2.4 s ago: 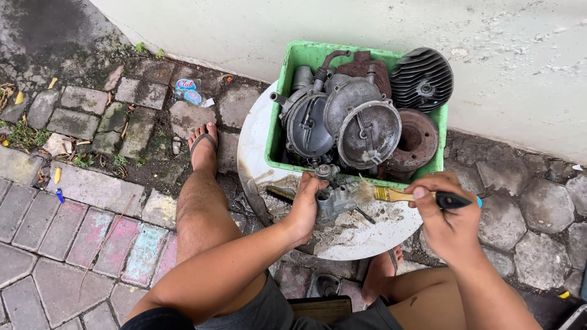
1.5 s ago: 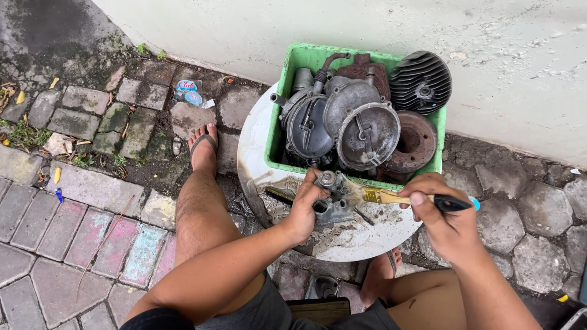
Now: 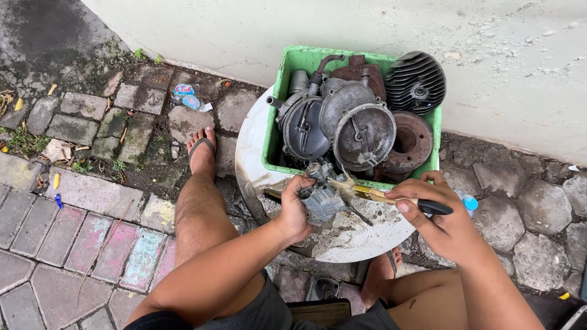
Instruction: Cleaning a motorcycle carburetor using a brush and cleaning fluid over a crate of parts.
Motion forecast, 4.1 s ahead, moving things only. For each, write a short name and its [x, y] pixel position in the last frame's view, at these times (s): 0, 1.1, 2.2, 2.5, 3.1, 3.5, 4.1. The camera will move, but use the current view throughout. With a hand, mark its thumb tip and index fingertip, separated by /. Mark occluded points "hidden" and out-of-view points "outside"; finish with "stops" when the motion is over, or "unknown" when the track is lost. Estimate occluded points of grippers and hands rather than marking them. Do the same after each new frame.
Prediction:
grey metal carburetor: [323, 194] [321, 194] [324, 200] [331, 205] [335, 216] [325, 194] [320, 181]
wooden paintbrush with black handle tip: [390, 197] [404, 187] [410, 186] [415, 183] [414, 181] [404, 212] [381, 221]
left hand: [308, 179]/[326, 188] [303, 183]/[325, 193] [308, 187]/[328, 189] [318, 194]/[333, 188] [323, 212]/[327, 205] [321, 188]/[328, 182] [319, 185]/[317, 197]
right hand: [400, 205]/[389, 198] [425, 180]/[409, 181] [429, 171]/[414, 178] [439, 168]/[421, 175] [436, 168]/[419, 172] [427, 230]/[419, 220] [399, 232]/[387, 218]

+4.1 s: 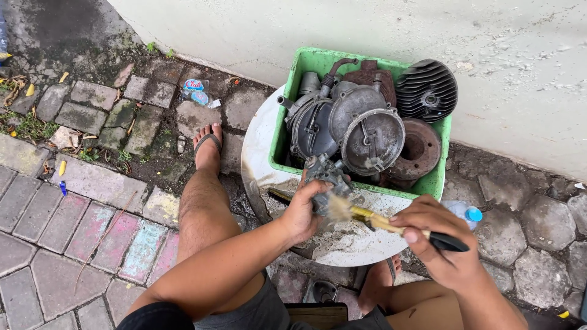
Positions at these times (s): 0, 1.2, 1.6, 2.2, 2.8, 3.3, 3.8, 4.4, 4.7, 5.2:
grey metal carburetor: [327, 182] [327, 187] [326, 188] [326, 188] [327, 186] [327, 187] [323, 185] [327, 189] [330, 192] [337, 193]
wooden paintbrush with black handle tip: [390, 225] [393, 208] [410, 200] [403, 201] [368, 223] [366, 226] [404, 199] [417, 194] [421, 193] [423, 197]
left hand: [327, 186]/[324, 198] [314, 170]/[347, 186] [311, 171]/[341, 186] [312, 171]/[349, 186] [311, 171]/[339, 186] [311, 172]/[334, 195] [310, 170]/[340, 186] [312, 172]/[345, 187] [317, 176]/[347, 188] [324, 183]/[345, 196]
right hand: [407, 237]/[395, 223] [406, 215]/[398, 203] [417, 211]/[412, 206] [415, 208]/[410, 200] [383, 233]/[372, 226] [377, 238]/[368, 228] [423, 203]/[407, 200] [438, 198]/[424, 192] [445, 197]/[432, 190] [433, 202]/[419, 198]

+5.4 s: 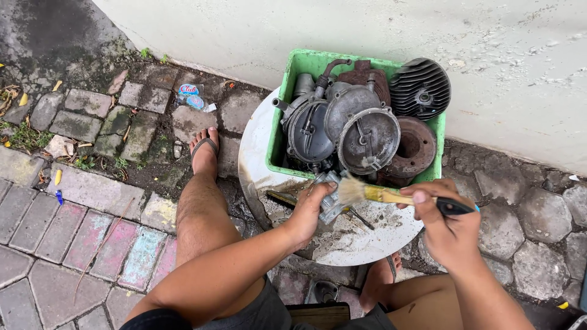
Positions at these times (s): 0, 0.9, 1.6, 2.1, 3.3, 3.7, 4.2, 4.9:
grey metal carburetor: [330, 197] [341, 204] [339, 199] [344, 204] [353, 218] [350, 221] [346, 213] [340, 204]
wooden paintbrush with black handle tip: [403, 197] [443, 190] [446, 186] [431, 189] [420, 192] [407, 200] [391, 215] [383, 215]
left hand: [327, 185]/[344, 199] [347, 212]/[325, 177] [354, 217]/[348, 183] [354, 224]/[347, 181] [320, 226]/[345, 206] [325, 228]/[348, 202] [331, 227]/[341, 193] [338, 225]/[336, 185]
right hand: [417, 198]/[403, 192] [464, 182]/[450, 185] [475, 190]/[469, 187] [444, 186]/[434, 186] [430, 178]/[418, 186] [423, 192]/[408, 194] [393, 219]/[387, 219] [384, 222]/[380, 222]

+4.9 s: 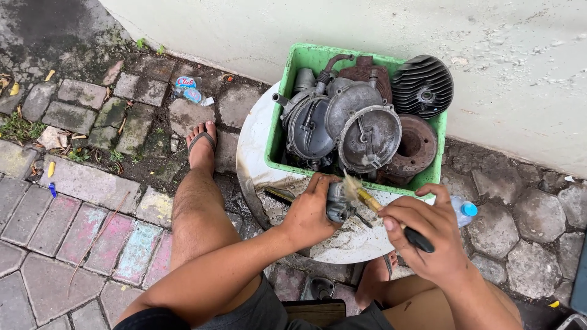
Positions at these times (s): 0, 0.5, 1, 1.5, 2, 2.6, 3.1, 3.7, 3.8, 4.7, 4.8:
grey metal carburetor: [339, 202] [341, 198] [340, 196] [341, 196] [335, 192] [329, 187] [328, 185] [328, 184] [328, 185] [323, 183] [322, 183]
wooden paintbrush with black handle tip: [384, 214] [395, 212] [418, 189] [422, 192] [429, 186] [421, 192] [386, 214] [410, 199] [394, 208] [405, 199] [405, 198]
left hand: [337, 222]/[335, 183] [350, 225]/[343, 184] [350, 214]/[346, 184] [343, 215]/[344, 182] [324, 201]/[340, 197] [325, 186]/[324, 177] [315, 164]/[340, 182] [311, 164]/[347, 180] [312, 165]/[347, 180] [304, 164]/[340, 179] [303, 164]/[346, 167]
right hand: [385, 221]/[381, 220] [403, 215]/[395, 213] [438, 181]/[420, 185] [435, 184]/[421, 186] [451, 179]/[436, 181] [440, 185]/[427, 187] [393, 222]/[392, 219] [408, 214]/[407, 211] [398, 224]/[397, 220] [412, 206]/[408, 201] [412, 212]/[409, 202]

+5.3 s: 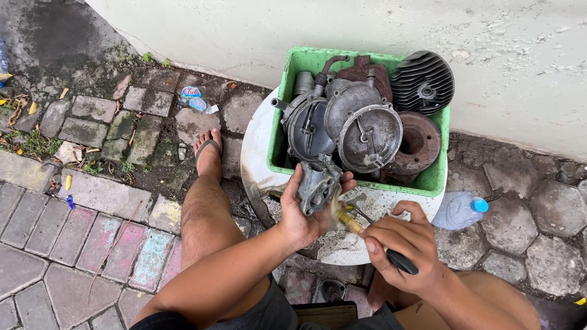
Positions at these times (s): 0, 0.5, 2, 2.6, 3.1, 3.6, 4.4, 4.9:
grey metal carburetor: [318, 184] [321, 184] [336, 192] [343, 201] [343, 201] [349, 209] [349, 209] [350, 225]
wooden paintbrush with black handle tip: [367, 235] [390, 208] [443, 193] [408, 202] [402, 203] [416, 202] [393, 214] [398, 211]
left hand: [297, 167]/[344, 174] [300, 166]/[344, 173] [352, 210]/[337, 181] [342, 223]/[342, 182] [339, 223]/[341, 181] [341, 229]/[349, 188] [343, 227]/[345, 190] [351, 247]/[344, 204]
right hand: [367, 242]/[365, 243] [396, 213]/[391, 207] [472, 192]/[465, 191] [417, 202]/[409, 201] [406, 205]/[399, 201] [425, 193]/[413, 197] [396, 219]/[391, 215] [398, 216]/[389, 208]

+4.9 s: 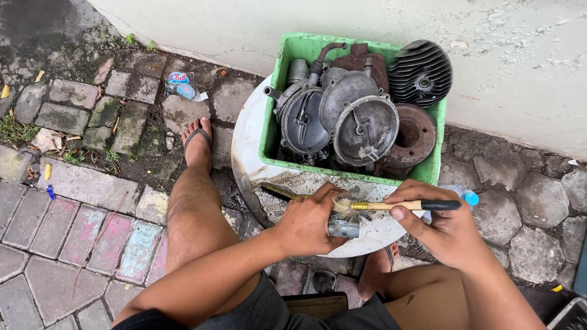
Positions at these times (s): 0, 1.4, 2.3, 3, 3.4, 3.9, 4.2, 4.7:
grey metal carburetor: [344, 218] [339, 203] [338, 199] [339, 197] [336, 207] [340, 210] [336, 206] [335, 199]
wooden paintbrush with black handle tip: [394, 206] [374, 204] [383, 205] [376, 205] [403, 214] [408, 199] [385, 210] [403, 194]
left hand: [345, 241]/[338, 197] [337, 223]/[330, 179] [331, 221]/[330, 181] [336, 217]/[330, 175] [346, 227]/[336, 189] [356, 222]/[350, 202] [349, 225]/[338, 187] [345, 216]/[329, 184]
right hand: [394, 211]/[385, 202] [379, 209]/[374, 206] [386, 202]/[382, 200] [379, 210]/[380, 205] [406, 215]/[402, 212] [414, 195]/[406, 194] [392, 213]/[382, 205] [414, 195]/[401, 190]

